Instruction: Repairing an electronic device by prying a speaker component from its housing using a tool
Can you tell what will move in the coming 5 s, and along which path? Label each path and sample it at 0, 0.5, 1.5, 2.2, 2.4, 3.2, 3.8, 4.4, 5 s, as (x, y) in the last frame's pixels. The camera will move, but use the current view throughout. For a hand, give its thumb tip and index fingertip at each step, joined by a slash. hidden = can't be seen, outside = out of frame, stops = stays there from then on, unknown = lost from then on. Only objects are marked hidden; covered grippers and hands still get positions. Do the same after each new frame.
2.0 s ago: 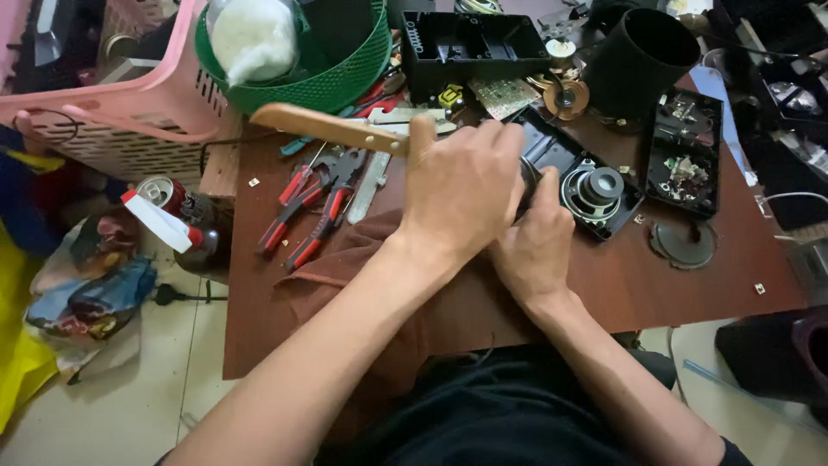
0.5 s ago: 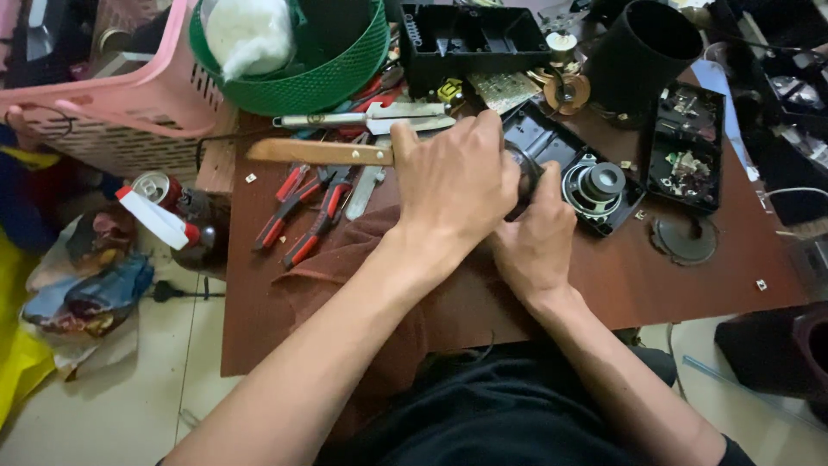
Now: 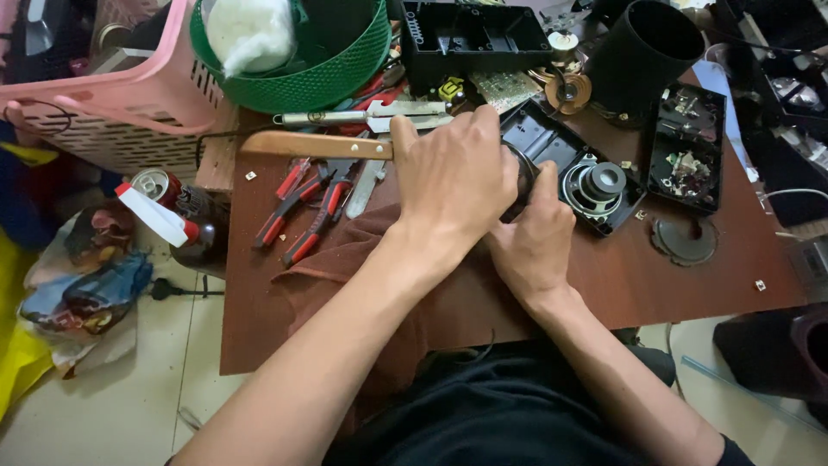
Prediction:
wooden-handled knife: (369, 149) (376, 124) (385, 101) (386, 95) (393, 98) (358, 148) (360, 159) (362, 149) (380, 95)
black speaker driver with brass-colored magnet: (521, 179) (520, 181) (519, 184) (520, 183) (521, 185) (500, 187) (518, 182) (515, 187) (510, 180)
left hand: (498, 154)/(489, 142) (503, 154)/(505, 141) (500, 141)/(509, 148) (503, 144)/(507, 144) (505, 131)/(510, 149) (469, 138)/(478, 150) (494, 148)/(481, 150) (471, 153)/(484, 158) (491, 139)/(500, 153)
right hand: (479, 199)/(525, 189) (495, 187)/(526, 186) (485, 196)/(530, 195) (487, 193)/(530, 197) (487, 196)/(532, 197) (468, 200)/(516, 193) (489, 191)/(523, 180) (491, 197)/(521, 190) (468, 189)/(514, 174)

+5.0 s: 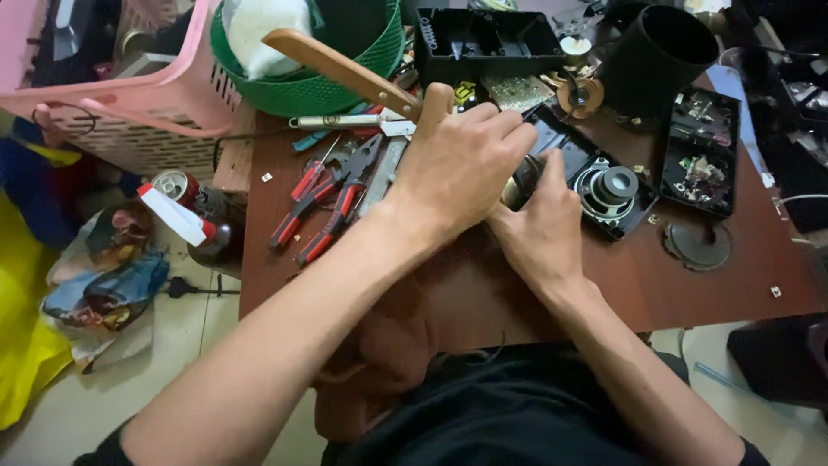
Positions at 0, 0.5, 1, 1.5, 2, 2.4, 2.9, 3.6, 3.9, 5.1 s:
wooden-handled knife: (393, 98) (387, 95) (378, 121) (389, 96) (385, 103) (379, 110) (367, 104) (364, 122) (371, 104) (361, 109)
black speaker driver with brass-colored magnet: (520, 183) (515, 184) (516, 175) (516, 181) (517, 178) (514, 173) (501, 176) (502, 168) (506, 172) (498, 176)
left hand: (502, 142)/(511, 156) (503, 149)/(503, 162) (493, 144)/(505, 136) (494, 141)/(504, 160) (499, 142)/(508, 153) (500, 136)/(500, 146) (491, 141)/(491, 154) (483, 137)/(488, 144) (494, 134)/(492, 152) (482, 137)/(480, 159)

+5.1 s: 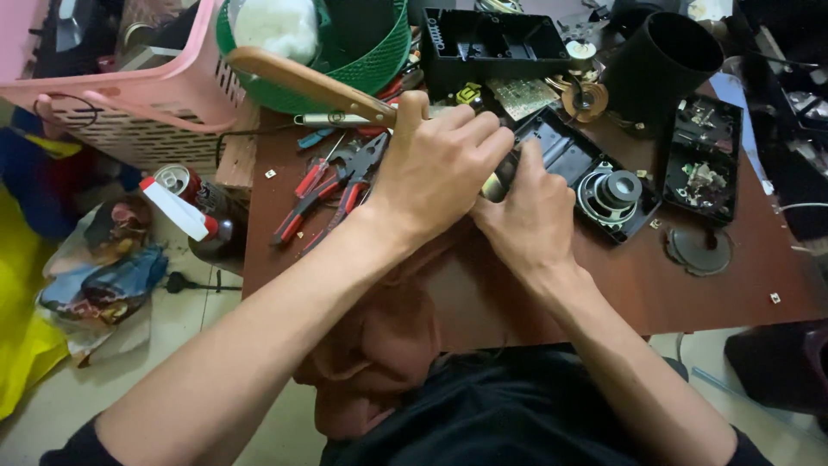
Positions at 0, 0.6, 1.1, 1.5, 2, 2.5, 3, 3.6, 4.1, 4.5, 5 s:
wooden-handled knife: (366, 107) (355, 175) (361, 231) (411, 240) (383, 247) (438, 220) (380, 185) (468, 157) (471, 159) (475, 155) (457, 168)
black speaker driver with brass-colored magnet: (501, 177) (510, 176) (508, 191) (511, 193) (511, 195) (511, 191) (517, 190) (531, 192) stops
left hand: (487, 138)/(485, 159) (484, 153)/(473, 148) (456, 193)/(463, 182) (444, 202)/(470, 181) (434, 233)/(447, 219) (432, 174)/(445, 139) (473, 157)/(467, 155) (519, 160)/(522, 154) (529, 172)/(518, 175) (522, 165)/(514, 162) (531, 156)/(513, 173)
right hand: (469, 187)/(517, 169) (487, 193)/(529, 150) (490, 211)/(523, 201) (492, 211)/(525, 204) (494, 212)/(525, 203) (496, 209)/(525, 197) (509, 201)/(537, 194) (511, 201)/(540, 192) (505, 205)/(536, 193) (505, 209)/(538, 196) (515, 202)/(535, 197)

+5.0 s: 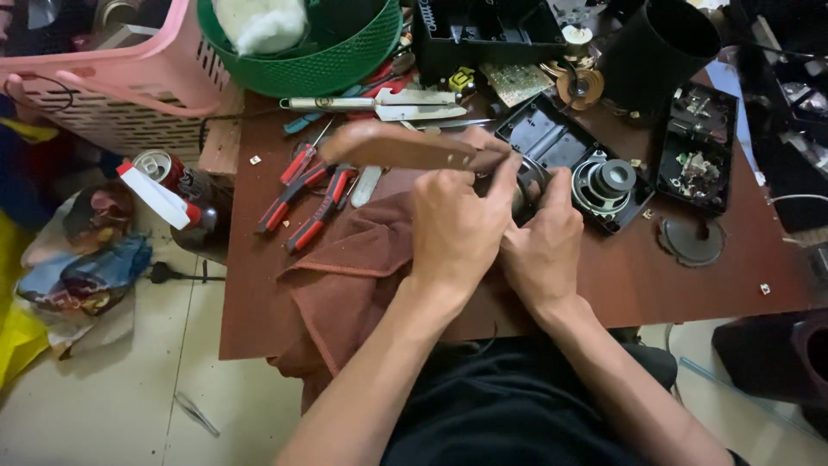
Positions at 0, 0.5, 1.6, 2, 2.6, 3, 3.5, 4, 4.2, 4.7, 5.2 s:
wooden-handled knife: (453, 155) (472, 166) (513, 224) (531, 247) (518, 241) (542, 260) (462, 163) (422, 61) (424, 58) (469, 42) (464, 41)
black speaker driver with brass-colored magnet: (528, 185) (531, 188) (530, 195) (535, 189) (527, 185) (511, 165) (522, 195) (505, 180) (508, 180) (517, 180) (517, 175)
left hand: (529, 143)/(511, 161) (521, 158)/(514, 162) (524, 172)/(523, 175) (506, 194)/(531, 187) (491, 193)/(518, 184) (522, 200)/(559, 189) (517, 166)/(511, 160) (495, 126)/(496, 125) (497, 122)/(494, 125) (520, 121)/(512, 119) (521, 115)/(513, 114)
right hand: (511, 191)/(532, 187) (502, 198)/(537, 187) (507, 194)/(528, 193) (510, 202)/(522, 198) (519, 199)/(528, 193) (513, 206)/(525, 192) (490, 203)/(526, 191) (468, 190)/(521, 179) (472, 186)/(523, 176) (483, 187)/(529, 176) (487, 181)/(530, 170)

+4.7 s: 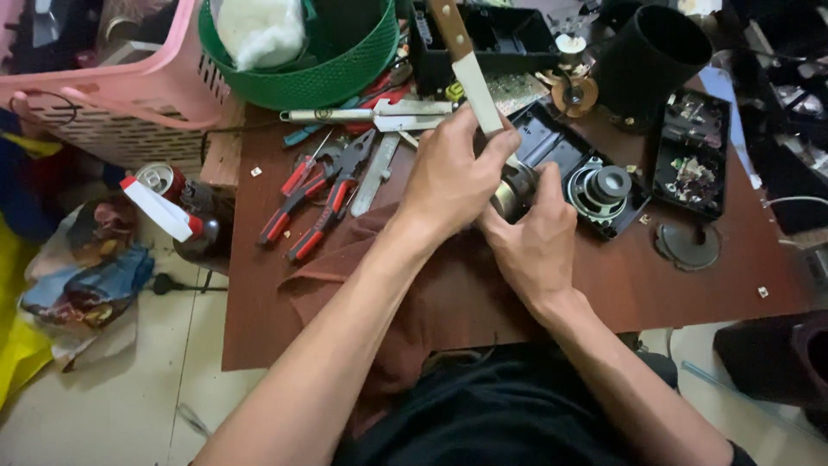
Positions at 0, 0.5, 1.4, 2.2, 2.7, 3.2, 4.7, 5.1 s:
wooden-handled knife: (463, 57) (458, 56) (442, 62) (401, 86) (400, 106) (420, 187) (329, 182) (341, 163)
black speaker driver with brass-colored magnet: (514, 189) (513, 184) (512, 180) (500, 183) (486, 181) (499, 193) (492, 196) (505, 185)
left hand: (515, 132)/(507, 130) (515, 127)/(508, 125) (502, 124)/(493, 124) (482, 132)/(472, 131) (472, 139)/(467, 137) (489, 168)/(490, 162) (430, 177)/(434, 165) (430, 195)/(432, 176)
right hand: (480, 196)/(525, 185) (484, 191)/(526, 179) (485, 190)/(525, 178) (473, 200)/(504, 166) (452, 202)/(487, 168) (467, 208)/(483, 151) (453, 211)/(484, 144) (459, 193)/(514, 144)

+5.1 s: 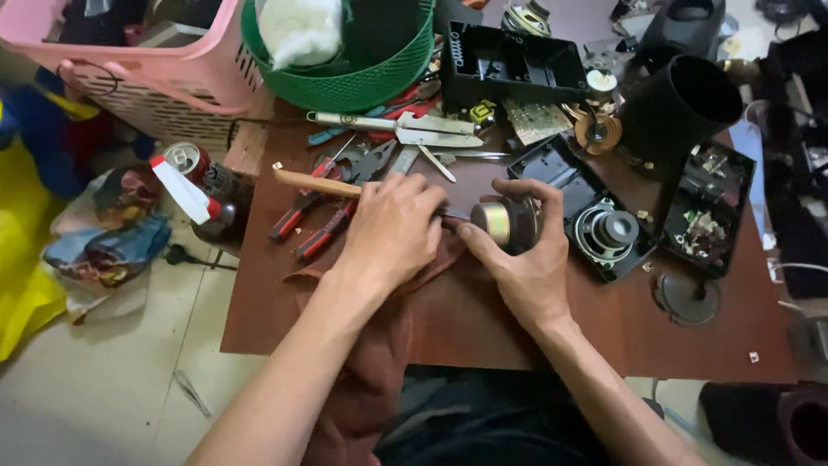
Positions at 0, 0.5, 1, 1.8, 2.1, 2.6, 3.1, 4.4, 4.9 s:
wooden-handled knife: (354, 192) (343, 210) (337, 216) (388, 165) (398, 163) (383, 163) (383, 162) (396, 169) (416, 134)
black speaker driver with brass-colored magnet: (506, 223) (496, 220) (499, 224) (520, 220) (520, 224) (515, 218) (517, 218) (526, 216) (520, 222)
left hand: (435, 225)/(439, 207) (432, 205)/(436, 199) (444, 202)/(435, 202) (507, 195)/(502, 195) (513, 206)/(511, 206) (510, 184)/(501, 184) (512, 190)/(500, 191) (516, 197)/(515, 199) (513, 194)/(516, 196)
right hand: (463, 228)/(515, 185) (465, 228)/(495, 175) (465, 230)/(495, 185) (477, 221)/(485, 212) (481, 228)/(496, 229) (481, 221)/(496, 228) (485, 208)/(497, 221) (492, 219)/(504, 230) (493, 225)/(504, 236)

